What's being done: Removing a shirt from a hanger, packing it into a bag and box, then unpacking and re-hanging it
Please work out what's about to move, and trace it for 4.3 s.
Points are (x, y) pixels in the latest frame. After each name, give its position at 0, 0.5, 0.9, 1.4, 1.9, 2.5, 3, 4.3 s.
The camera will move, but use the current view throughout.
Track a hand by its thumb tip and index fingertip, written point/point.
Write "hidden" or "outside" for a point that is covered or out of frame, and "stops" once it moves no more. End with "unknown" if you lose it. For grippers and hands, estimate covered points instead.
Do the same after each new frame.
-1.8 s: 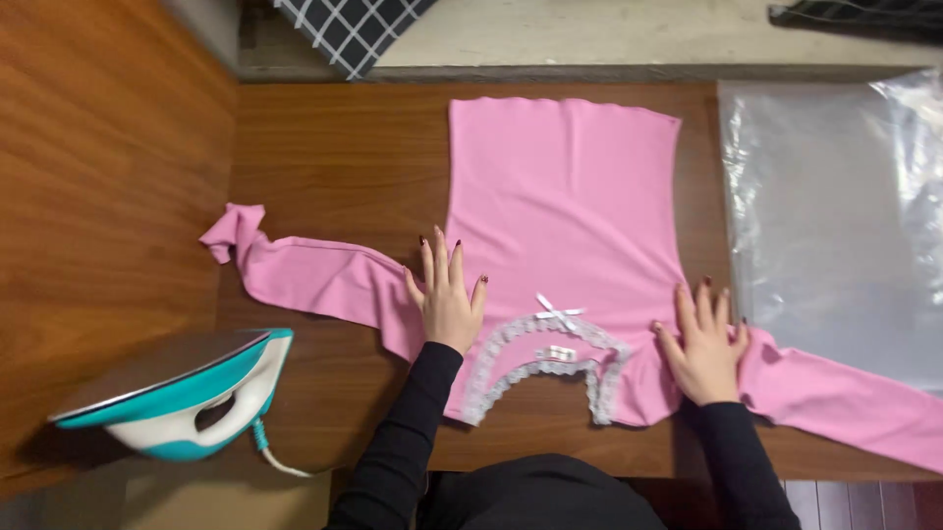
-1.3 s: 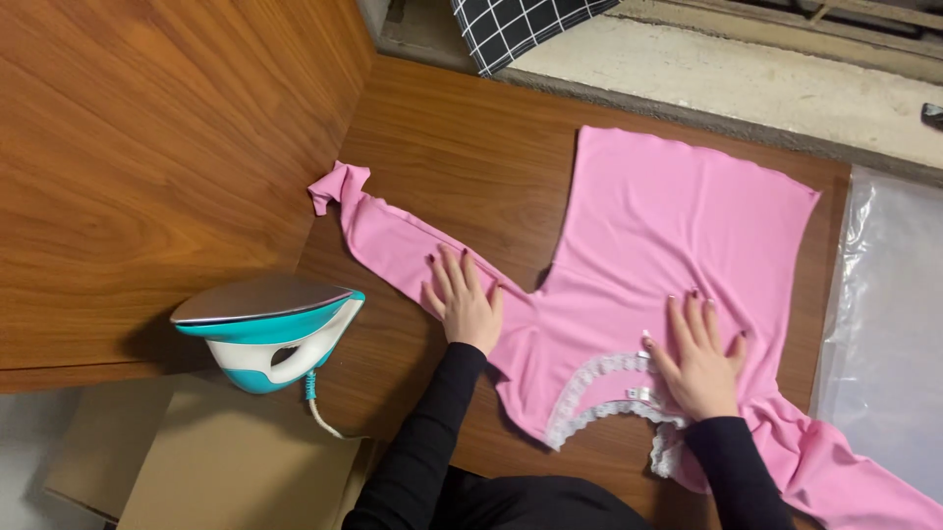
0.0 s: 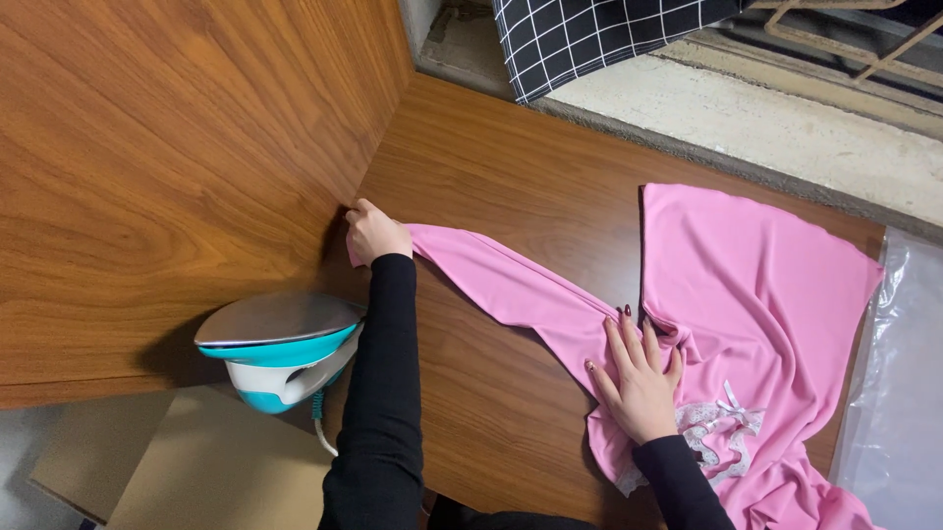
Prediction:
pink long-sleeved shirt with lace collar: (732, 336) (734, 334) (735, 331) (745, 342) (730, 350) (707, 346) (707, 343) (734, 384)
left hand: (377, 224)/(367, 211) (418, 185)/(392, 160) (452, 188)/(431, 156) (535, 253)/(516, 210) (632, 387)/(646, 340) (635, 428)/(655, 396) (725, 514)/(726, 511) outside
right hand: (590, 367)/(608, 321) (591, 366)/(608, 319) (569, 363)/(586, 316) (624, 370)/(654, 328) (713, 450)/(749, 422) (730, 523)/(754, 503) outside/(777, 527) outside

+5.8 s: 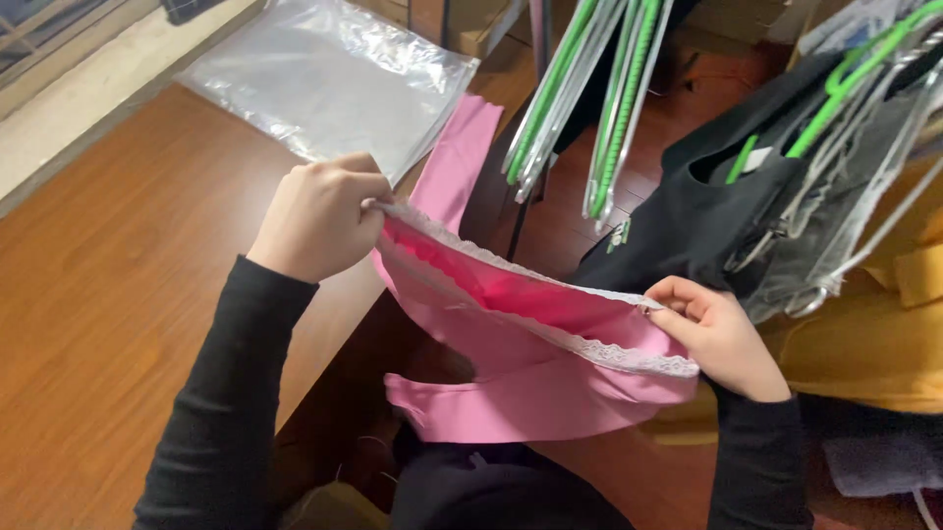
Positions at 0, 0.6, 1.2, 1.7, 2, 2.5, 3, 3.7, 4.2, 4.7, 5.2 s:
pink long-sleeved shirt with lace collar: (523, 353) (631, 389) (650, 390) (552, 338) (513, 308) (492, 309) (496, 294) (485, 290) (507, 314) (491, 330) (463, 321)
silver metal hanger: hidden hidden hidden hidden (644, 81) (638, 90) (695, 100) (781, 225) (748, 383) (718, 436) (699, 412)
left hand: (361, 208)/(381, 217) (475, 314)/(475, 311) (526, 270)/(515, 280) (503, 222)/(492, 224) (511, 205)/(499, 211) (503, 208)/(491, 205) (506, 201)/(496, 203) (504, 197)/(482, 214) (516, 227)/(507, 239) (504, 237)/(499, 249) (486, 229)/(476, 241)
right hand: (646, 308)/(640, 311) (782, 343)/(774, 353) (838, 379)/(826, 388) (652, 316)/(654, 330) (663, 219)/(660, 209) (652, 52)/(642, 69) (708, 49)/(696, 57) (825, 288)/(836, 312) (800, 477)/(795, 483) outside/(802, 529) (786, 487)/(778, 485)

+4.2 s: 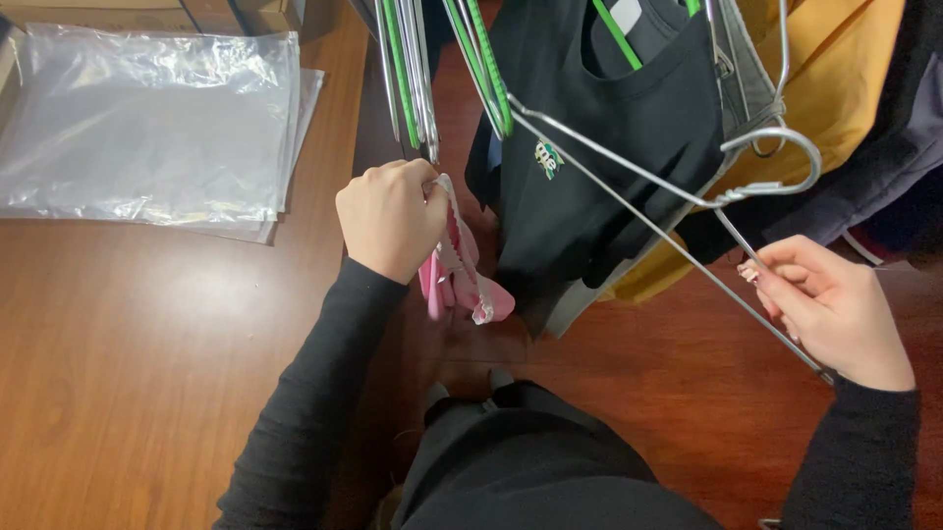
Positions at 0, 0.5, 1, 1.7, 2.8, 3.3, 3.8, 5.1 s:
pink long-sleeved shirt with lace collar: (460, 272) (453, 294) (424, 300) (417, 279) (400, 261) (439, 254) (421, 268) (345, 274)
silver metal hanger: (685, 221) (681, 275) (658, 266) (621, 244) (592, 215) (534, 213) (505, 230) (375, 175)
left hand: (425, 188)/(422, 204) (419, 203)/(420, 217) (398, 204)/(395, 220) (364, 203)/(368, 223) (354, 185)/(365, 198) (443, 191)/(448, 202) (478, 206)/(489, 219) (320, 160)/(315, 171)
right hand: (755, 274)/(753, 281) (781, 314)/(771, 311) (748, 288)/(741, 290) (707, 271)/(703, 272) (675, 229)/(677, 234) (618, 224)/(620, 229) (569, 238)/(569, 239) (466, 261)/(479, 261)

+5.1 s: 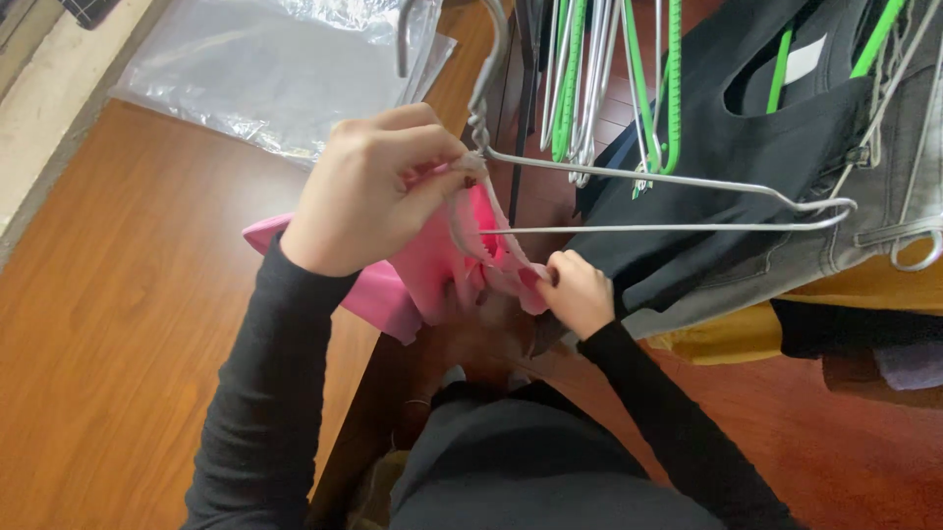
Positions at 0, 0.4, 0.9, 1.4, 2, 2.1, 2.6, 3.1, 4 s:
pink long-sleeved shirt with lace collar: (435, 265) (443, 289) (471, 287) (479, 282) (513, 298) (516, 294) (627, 308) (667, 342) (778, 336)
silver metal hanger: (523, 199) (427, 227) (448, 246) (477, 240) (531, 249) (534, 248) (667, 274) (781, 325) (909, 141)
left hand: (470, 165)/(461, 175) (395, 220)/(391, 229) (413, 233)/(409, 246) (448, 232)/(453, 227) (509, 240)/(511, 237) (512, 238)/(515, 233) (482, 236)/(481, 187) (468, 205)/(469, 212) (546, 175)/(537, 187)
right hand: (544, 279)/(558, 283) (632, 266)/(631, 271) (668, 250)/(670, 251) (669, 240)/(671, 240) (627, 286)/(613, 238) (636, 285)/(614, 251) (785, 327)/(773, 329) (907, 413)/(894, 408) outside

